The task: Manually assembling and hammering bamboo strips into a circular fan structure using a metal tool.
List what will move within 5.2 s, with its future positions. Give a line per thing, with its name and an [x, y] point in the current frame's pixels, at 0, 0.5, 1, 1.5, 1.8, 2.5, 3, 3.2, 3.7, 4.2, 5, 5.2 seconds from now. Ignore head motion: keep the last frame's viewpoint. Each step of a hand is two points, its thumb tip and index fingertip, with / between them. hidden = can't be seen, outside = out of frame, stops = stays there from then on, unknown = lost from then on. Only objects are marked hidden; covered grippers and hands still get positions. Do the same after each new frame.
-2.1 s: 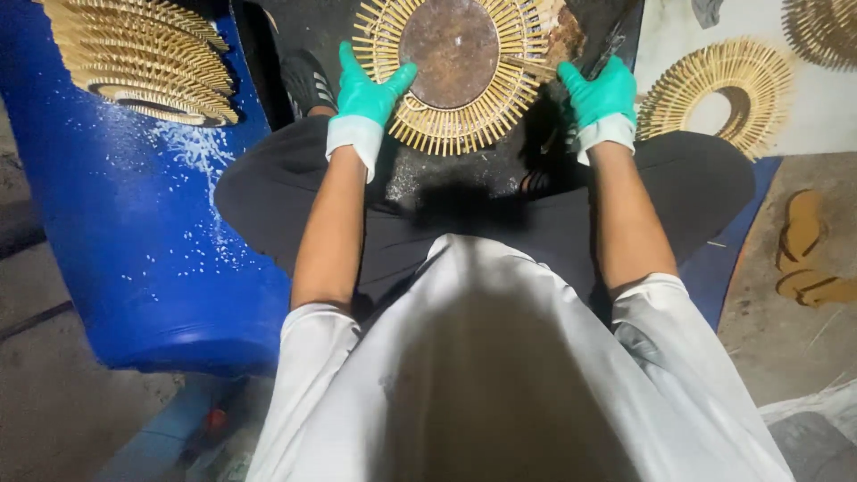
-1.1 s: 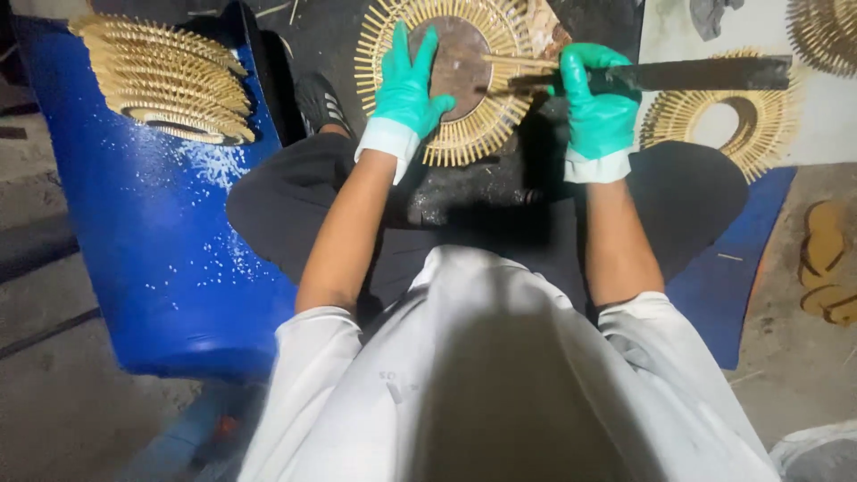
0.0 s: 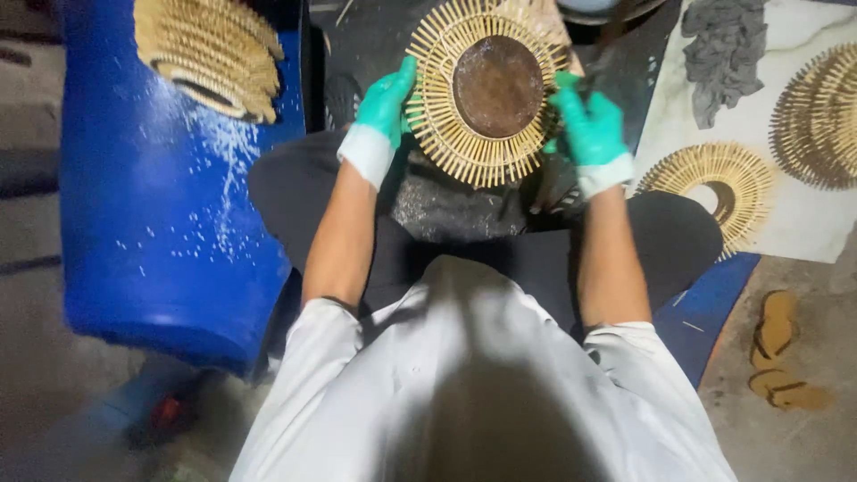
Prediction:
bamboo spoked ring: [487, 91] [670, 107] [583, 74] [480, 68] [470, 72] [464, 68] [465, 74] [463, 71] [467, 73] [469, 71] [476, 72] [479, 72]
long flat metal bar: [589, 78] [611, 98] [630, 116] [699, 160] [578, 187] [554, 176] [554, 184] [553, 182] [559, 183] stops
round metal disc with square peg: [498, 87] [657, 98] [573, 71] [480, 68] [474, 70] [464, 66] [468, 69] [466, 66] [470, 70] [472, 68] [479, 67] [482, 67]
left hand: [412, 63]/[427, 71] [648, 163]/[694, 129] [580, 93]/[588, 68] [492, 110]/[497, 29] [487, 117]/[503, 28] [474, 114]/[507, 32] [481, 117]/[512, 47] [490, 114]/[507, 39] [486, 115]/[510, 29] [486, 119]/[518, 42] [492, 118]/[519, 37] [502, 117]/[522, 41]
right hand: [567, 91]/[563, 88] [697, 124]/[666, 86] [652, 91]/[630, 90] [726, 157]/[749, 118] [582, 173]/[593, 145] [560, 164]/[571, 135] [557, 162]/[567, 135] [555, 164]/[567, 135] [559, 164]/[569, 136] [561, 161]/[571, 134] [566, 161]/[574, 135] [568, 161]/[577, 137]

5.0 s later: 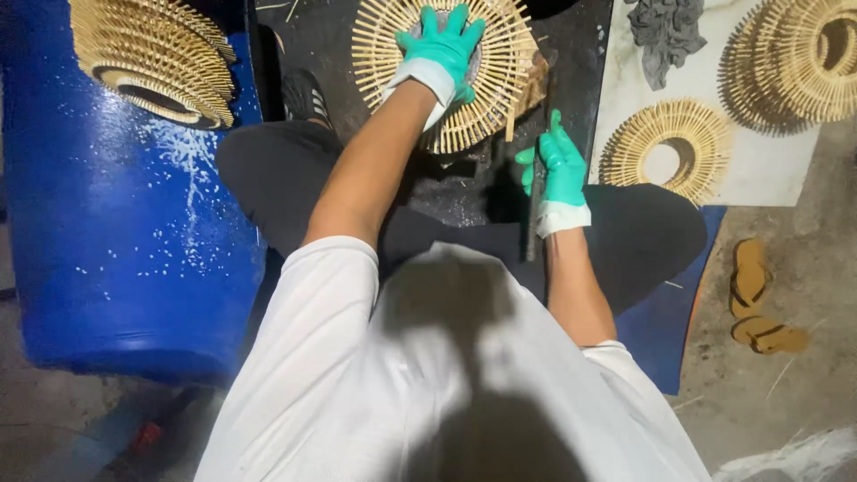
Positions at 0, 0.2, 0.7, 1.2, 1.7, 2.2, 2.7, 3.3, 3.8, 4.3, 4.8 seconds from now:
left hand: [463, 103]/[482, 21] [474, 100]/[486, 25] [475, 97]/[479, 11] [478, 84]/[487, 26] [479, 93]/[477, 10] [481, 85]/[486, 25] [480, 92]/[482, 14] [482, 96]/[492, 27] [483, 93]/[491, 41] [482, 96]/[488, 28] [483, 98]/[485, 31]

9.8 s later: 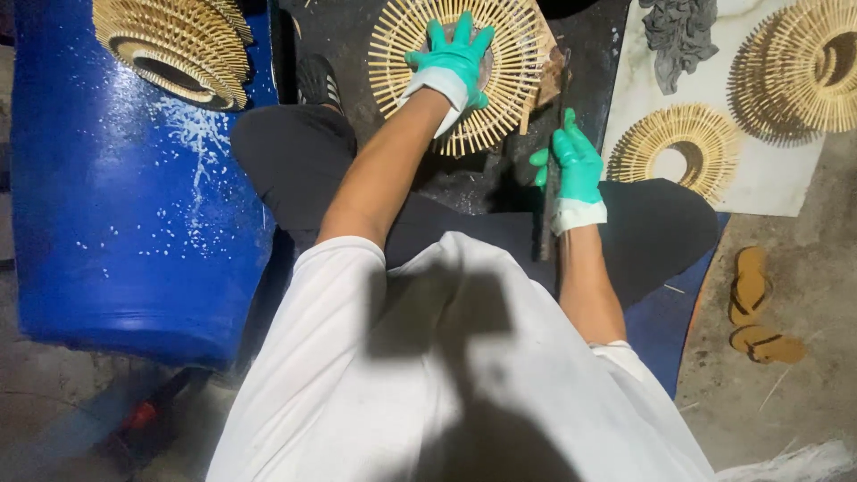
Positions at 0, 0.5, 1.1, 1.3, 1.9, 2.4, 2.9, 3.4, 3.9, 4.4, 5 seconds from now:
long flat metal bar: [553, 158] [552, 162] [553, 160] [553, 157] [554, 154] [544, 163] [535, 169] [541, 179] [538, 165] [545, 160] [551, 154]
left hand: [485, 110]/[490, 29] [484, 106]/[495, 37] [474, 111]/[491, 31] [471, 112]/[493, 33] [466, 99]/[493, 39] [478, 106]/[488, 22] [486, 96]/[484, 11] [480, 97]/[486, 27] [474, 111]/[482, 20] [462, 112]/[490, 23] [455, 110]/[491, 20]
right hand: [553, 137]/[556, 116] [552, 137]/[555, 117] [553, 135]/[555, 113] [552, 135]/[555, 113] [555, 132]/[556, 110] [545, 146]/[548, 126] [538, 151]/[543, 131] [551, 147]/[560, 121] [541, 143]/[544, 121] [546, 137]/[548, 115] [550, 130]/[553, 108]

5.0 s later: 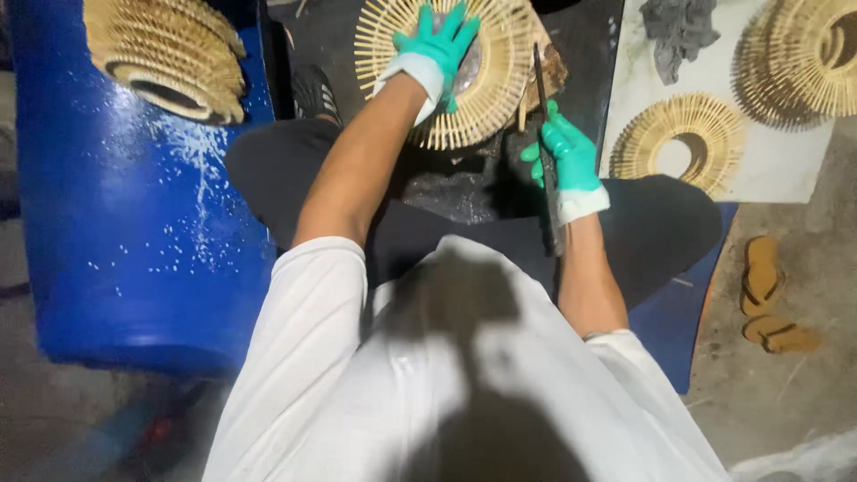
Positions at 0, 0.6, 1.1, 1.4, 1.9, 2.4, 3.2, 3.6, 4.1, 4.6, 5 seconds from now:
bamboo spoked ring: [445, 56] [451, 58] [445, 55] [441, 54] [443, 54] [451, 54] [454, 49] [449, 45] [451, 42] [462, 47] [462, 49]
long flat metal bar: [548, 151] [553, 153] [547, 160] [534, 158] [530, 158] [542, 155] [540, 157] [534, 160] [532, 154] [546, 158] [547, 157]
round metal disc with square peg: [445, 52] [467, 57] [453, 53] [441, 49] [442, 51] [464, 51] [466, 50] [452, 43] [457, 41] [470, 50] [470, 55]
left hand: [448, 112]/[479, 18] [460, 107]/[464, 7] [462, 104]/[452, 5] [469, 99]/[441, 7] [476, 94]/[440, 12] [468, 88]/[442, 11] [465, 87]/[450, 12] [468, 76]/[440, 7] [465, 80]/[445, 6] [460, 86]/[435, 30] [466, 89]/[435, 31]

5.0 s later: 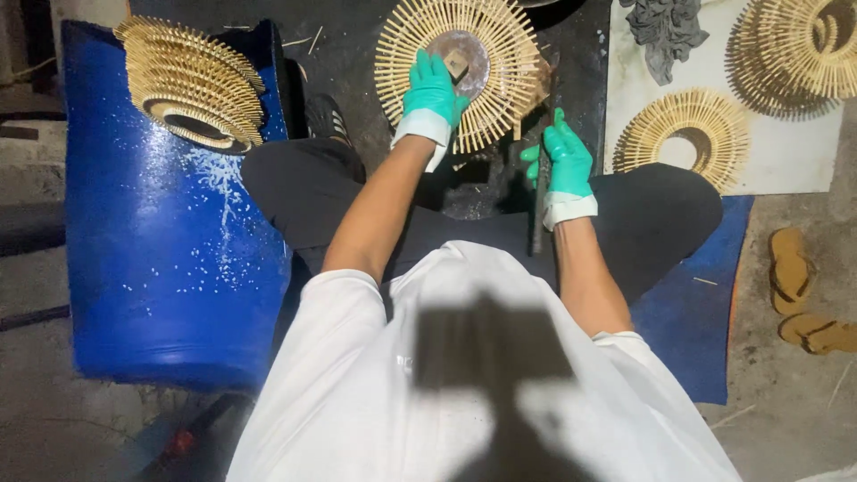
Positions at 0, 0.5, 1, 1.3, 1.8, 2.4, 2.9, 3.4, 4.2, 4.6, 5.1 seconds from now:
bamboo spoked ring: [458, 67] [461, 78] [449, 70] [400, 87] [384, 84] [389, 56] [482, 55] [677, 129] [462, 99] stops
long flat metal bar: [545, 158] [550, 162] [534, 161] [523, 166] [528, 25] [605, 18] outside outside [638, 193] [595, 174] [630, 109]
round metal disc with square peg: [455, 66] [457, 77] [450, 68] [420, 77] [382, 88] stops
bamboo spoked ring: [197, 126] [197, 126] [197, 126] [197, 126] [197, 126] [197, 126] [197, 126] [204, 54] outside [130, 20] [195, 128]
left hand: [465, 103]/[433, 53] [450, 114]/[438, 57] [452, 102]/[435, 63] [449, 100]/[429, 71] [393, 107]/[389, 98] [377, 112]/[373, 102] [397, 104]/[395, 94] [519, 113]/[524, 111] outside outside [144, 144]/[117, 143]
right hand: [546, 133]/[549, 112] [548, 134]/[551, 115] [543, 133]/[549, 115] [530, 133]/[528, 124] [495, 41]/[514, 8] [625, 5]/outside [540, 64]/[558, 41] [479, 25]/outside [659, 178]/[667, 172] [597, 144]/[588, 146] [625, 73]/[613, 80]

